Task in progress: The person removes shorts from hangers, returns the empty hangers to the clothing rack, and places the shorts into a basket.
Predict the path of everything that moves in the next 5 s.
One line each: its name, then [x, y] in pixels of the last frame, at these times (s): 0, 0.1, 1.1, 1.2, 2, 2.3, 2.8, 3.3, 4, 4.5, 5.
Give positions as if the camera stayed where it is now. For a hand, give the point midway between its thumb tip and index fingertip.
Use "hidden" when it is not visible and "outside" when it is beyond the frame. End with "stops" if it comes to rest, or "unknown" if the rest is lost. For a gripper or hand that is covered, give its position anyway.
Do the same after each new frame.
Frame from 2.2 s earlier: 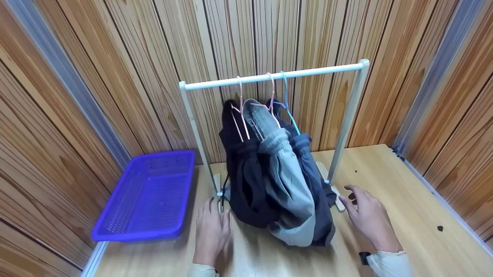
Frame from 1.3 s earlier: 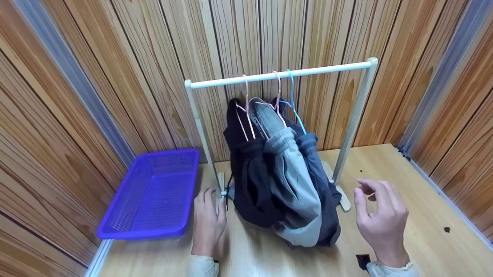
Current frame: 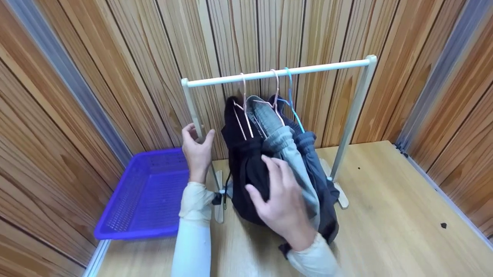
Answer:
black shorts: [246, 171] [246, 171] [247, 169] [247, 169] [246, 170] [247, 169] [250, 169] [250, 167] [254, 174] [256, 182] [262, 192]
pink hanger: [244, 115] [244, 115] [243, 116] [243, 116] [237, 118] [240, 114] [243, 113] [242, 109] [246, 120] [247, 130] [247, 146]
left hand: [208, 128] [209, 124] [205, 122] [205, 122] [206, 123] [205, 121] [206, 118] [205, 119] [207, 115] [202, 121] [219, 131]
right hand: [260, 171] [260, 167] [263, 164] [263, 164] [265, 163] [268, 162] [273, 161] [273, 158] [281, 168] [287, 177] [294, 190]

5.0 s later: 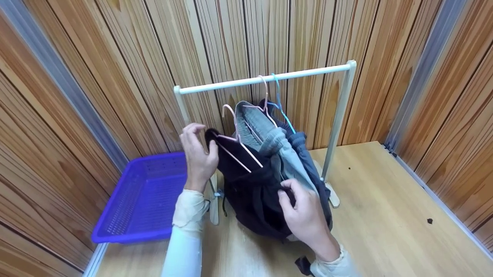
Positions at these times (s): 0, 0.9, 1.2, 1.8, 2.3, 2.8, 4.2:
black shorts: [253, 192] [265, 205] [269, 207] [266, 217] [261, 218] [257, 218] [258, 221]
pink hanger: [238, 149] [240, 170] [244, 176] [247, 194] [253, 205] stops
left hand: [211, 135] [217, 151] [218, 164] [223, 192] [226, 203] [226, 206] [227, 214]
right hand: [283, 190] [306, 203] [311, 202] [317, 211] [298, 207] [284, 210] [307, 199]

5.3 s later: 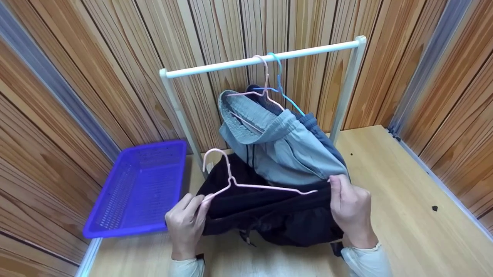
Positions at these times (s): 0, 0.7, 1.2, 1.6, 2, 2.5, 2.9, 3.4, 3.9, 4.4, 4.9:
black shorts: [266, 209] [265, 209] [264, 211] [263, 218] [261, 222] [257, 231] stops
pink hanger: [235, 194] [233, 192] [222, 190] [223, 193] [223, 201] [224, 203] [228, 203] [231, 204] [236, 204] stops
left hand: [212, 199] [209, 200] [202, 200] [204, 204] [202, 210] [207, 207] [209, 208] [212, 209] [215, 210] stops
right hand: [334, 183] [338, 181] [338, 183] [325, 183] [311, 193] [309, 182] [323, 182] [313, 196] [301, 203] [304, 208] [305, 207]

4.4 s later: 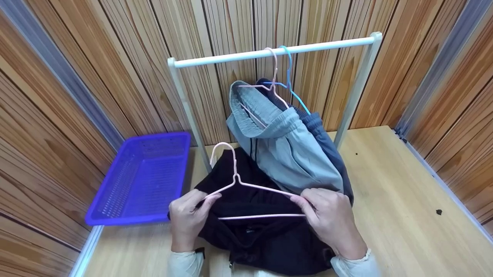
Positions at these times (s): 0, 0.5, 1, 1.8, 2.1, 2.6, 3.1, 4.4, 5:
black shorts: [258, 225] [257, 225] [257, 226] [243, 224] [242, 224] [241, 222] [239, 219] stops
pink hanger: [239, 195] [240, 195] [242, 194] [249, 190] [251, 190] [255, 186] [260, 184] [273, 169] [274, 168]
left hand: [219, 200] [219, 203] [216, 200] [194, 193] [189, 193] [186, 191] [181, 191] [187, 194] [193, 193]
right hand: [303, 204] [304, 203] [305, 203] [311, 201] [313, 200] [316, 199] [319, 196] [328, 191] [328, 190]

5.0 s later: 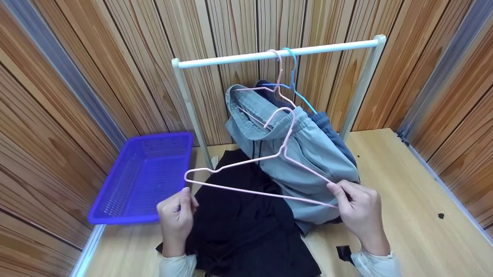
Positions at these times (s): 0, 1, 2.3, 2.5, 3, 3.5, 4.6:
pink hanger: [279, 171] [277, 169] [273, 138] [266, 130] [246, 106] [233, 101] [219, 110]
left hand: [196, 199] [200, 195] [197, 129] [200, 125] [206, 115] stops
right hand: [335, 191] [334, 191] [319, 181] [312, 175] [293, 150] [279, 140] [258, 142]

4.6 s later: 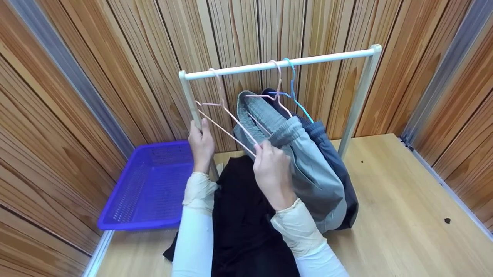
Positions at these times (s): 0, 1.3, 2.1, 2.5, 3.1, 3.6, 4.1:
left hand: [209, 123] [209, 123] [208, 139] [197, 150] [161, 171] [132, 197] [123, 204]
right hand: [261, 148] [266, 153] [280, 165] [278, 173] [248, 207] [239, 236] [238, 243]

